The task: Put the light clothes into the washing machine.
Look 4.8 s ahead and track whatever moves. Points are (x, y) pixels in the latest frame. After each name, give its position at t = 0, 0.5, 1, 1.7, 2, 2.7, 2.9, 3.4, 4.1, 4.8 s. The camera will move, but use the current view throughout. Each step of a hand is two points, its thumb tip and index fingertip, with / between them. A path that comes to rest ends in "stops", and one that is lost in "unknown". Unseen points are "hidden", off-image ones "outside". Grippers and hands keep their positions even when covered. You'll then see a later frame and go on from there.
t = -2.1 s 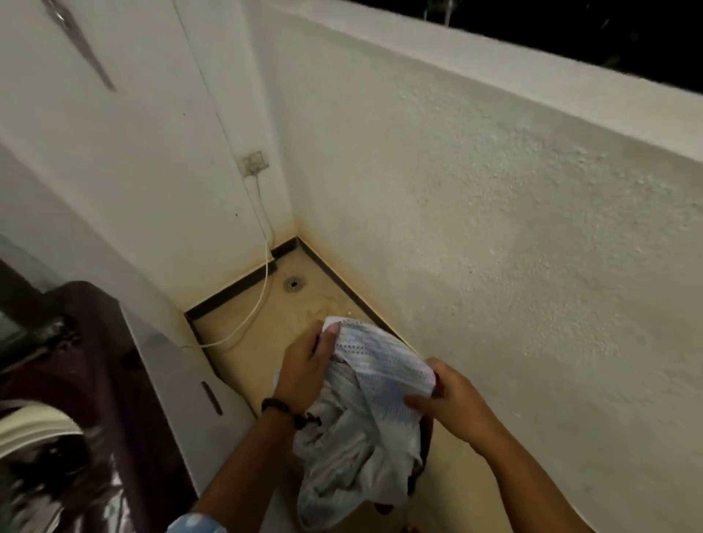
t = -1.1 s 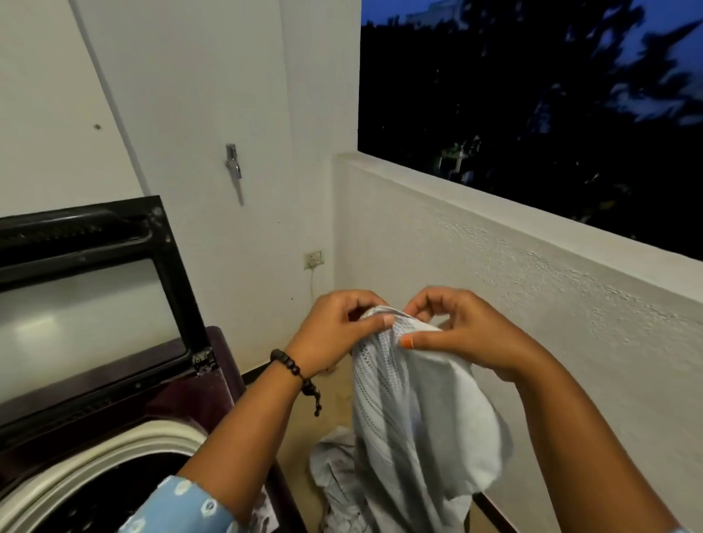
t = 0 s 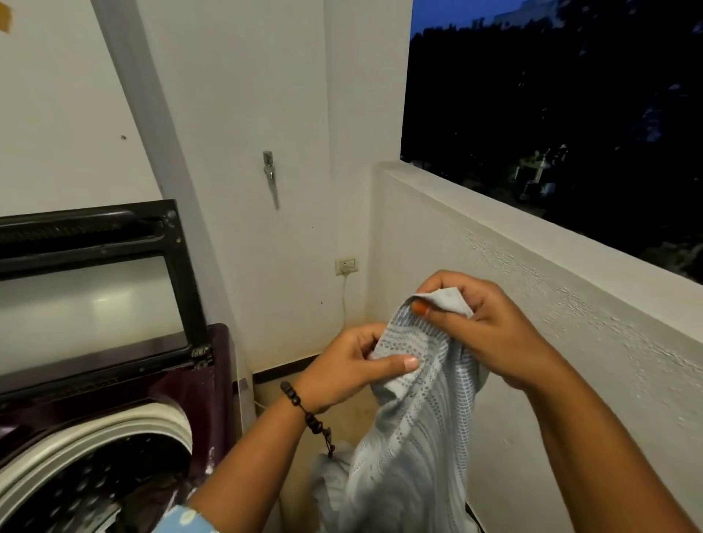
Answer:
light grey patterned sheet: (412, 429) (486, 369) (435, 399) (424, 386) (444, 387) (478, 352) (463, 382) (512, 337) (450, 368) (482, 341)
left hand: (410, 362)/(416, 343) (410, 332)/(406, 346) (414, 299)/(410, 299) (383, 278)/(383, 294) (424, 271)/(412, 260) (400, 276)/(394, 290) (460, 246)/(451, 245) (438, 340)/(439, 345) (434, 231)/(435, 236) (342, 283)/(357, 295)
right hand: (415, 306)/(410, 307) (625, 188)/(601, 193) (429, 284)/(426, 291) (450, 241)/(454, 209) (426, 272)/(429, 271) (533, 217)/(520, 204) (439, 289)/(433, 263) (571, 223)/(573, 204) (449, 261)/(446, 243) (554, 202)/(574, 190)

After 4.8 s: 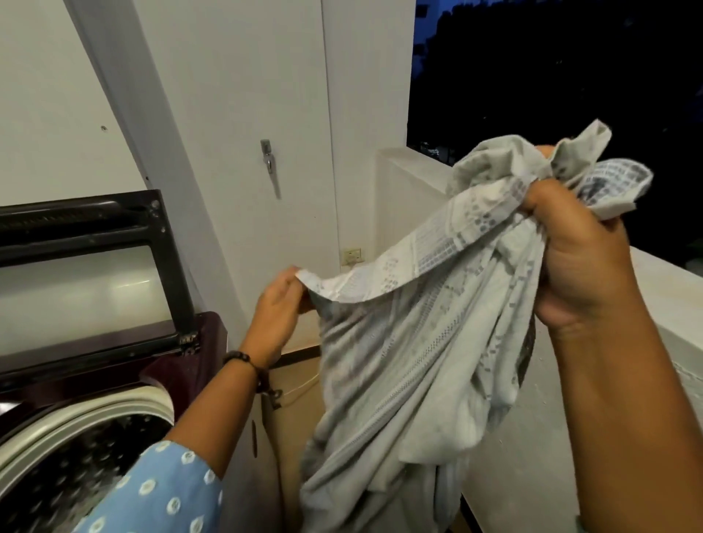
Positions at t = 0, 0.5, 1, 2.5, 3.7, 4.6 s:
light grey patterned sheet: (428, 341) (382, 372) (412, 359) (360, 356) (377, 401) (318, 369)
left hand: (304, 275)/(319, 288) (406, 211)/(391, 212) (348, 334)/(336, 343) (285, 178)/(290, 199) (387, 260)/(367, 239) (215, 242)/(130, 191)
right hand: (495, 189)/(504, 175) (373, 271)/(372, 241) (429, 240)/(442, 225) (408, 257)/(405, 245) (379, 228)/(391, 152) (313, 342)/(318, 337)

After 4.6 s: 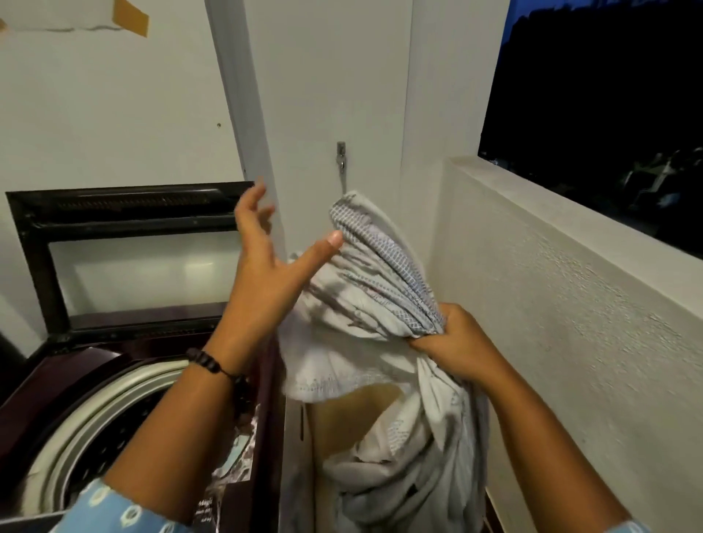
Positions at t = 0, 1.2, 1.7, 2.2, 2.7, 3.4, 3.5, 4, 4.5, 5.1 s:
light grey patterned sheet: (401, 363) (302, 342) (239, 342) (222, 334) (240, 390) (186, 299) (180, 301) (226, 333) (175, 330) (204, 261)
left hand: (347, 232)/(270, 181) (224, 228)/(229, 183) unknown
right hand: (399, 337)/(402, 333) (355, 337)/(341, 336) (225, 327)/(293, 257) (215, 358)/(238, 310) (219, 350)/(216, 293) (189, 368)/(235, 287) (165, 359)/(226, 277) (231, 325)/(222, 258) (207, 349)/(261, 239) (199, 308)/(264, 261)

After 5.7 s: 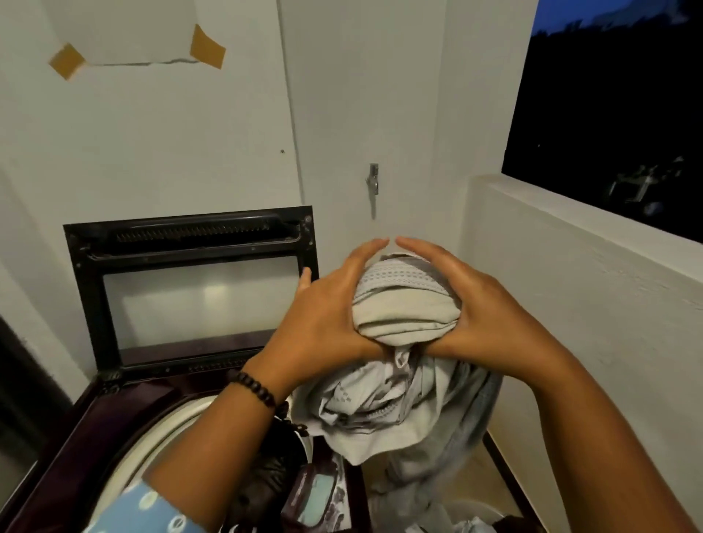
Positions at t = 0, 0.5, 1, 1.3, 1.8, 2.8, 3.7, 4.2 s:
light grey patterned sheet: (395, 363) (401, 252) (474, 289) (516, 384) (517, 365) (524, 343) (503, 301) (542, 322)
left hand: (407, 350)/(392, 233) (347, 205)/(321, 180) (444, 294)/(361, 227) (535, 407)/(499, 237) (509, 303)/(434, 207) (484, 383)/(444, 229) (440, 246)/(368, 211) (519, 339)/(400, 253)
right hand: (397, 345)/(393, 239) (497, 366)/(507, 265) (520, 328)/(544, 250) (500, 343)/(482, 298) (614, 369)/(575, 263) (553, 348)/(545, 258) (628, 385)/(618, 264) (575, 315)/(605, 263)

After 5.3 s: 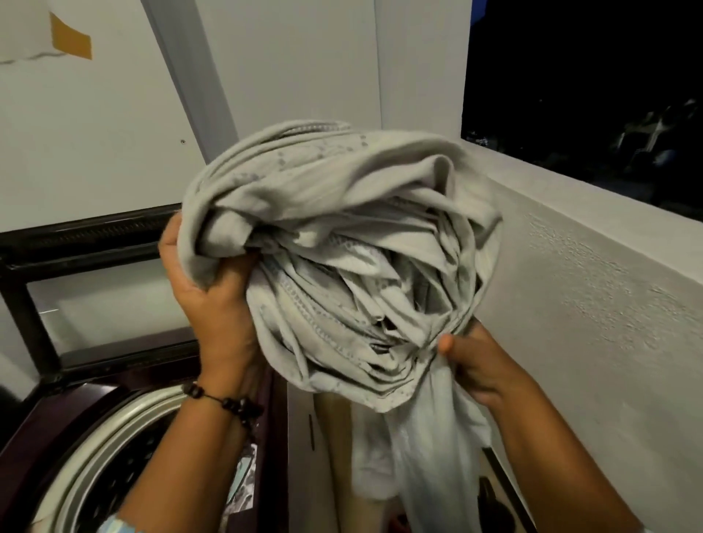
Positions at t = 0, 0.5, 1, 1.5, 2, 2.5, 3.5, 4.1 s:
light grey patterned sheet: (346, 264) (378, 311) (363, 349) (355, 290) (409, 315) (381, 351) (146, 380) (125, 448)
left hand: (250, 236)/(209, 217) (291, 391)/(214, 241) (326, 306)/(290, 260) (272, 303)/(266, 270) (315, 413)/(236, 261) (343, 341)/(300, 279) (54, 391)/(33, 344) (60, 450)/(56, 417)
right hand: (438, 368)/(407, 290) (418, 279)/(426, 212) (378, 364)/(421, 197) (432, 398)/(411, 335) (438, 300)/(452, 234) (404, 364)/(404, 237) (204, 397)/(221, 355) (164, 461)/(182, 409)

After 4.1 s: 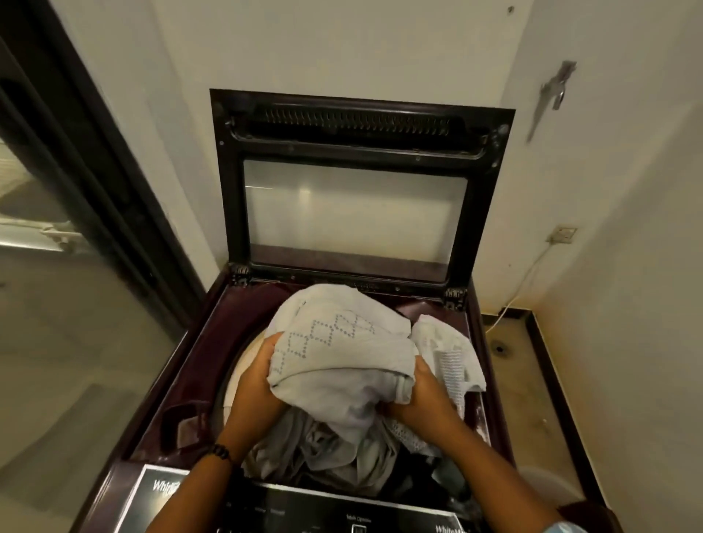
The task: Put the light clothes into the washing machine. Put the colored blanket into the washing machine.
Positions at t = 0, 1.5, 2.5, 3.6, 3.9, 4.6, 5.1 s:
light grey patterned sheet: (346, 379) (359, 437) (359, 437) hidden hidden hidden hidden
left hand: (308, 368)/(301, 329) (362, 426)/(353, 366) (591, 472)/(578, 391) outside/(619, 530) outside outside outside
right hand: (374, 404)/(390, 353) (373, 439)/(376, 386) (568, 466)/(581, 421) outside outside outside outside

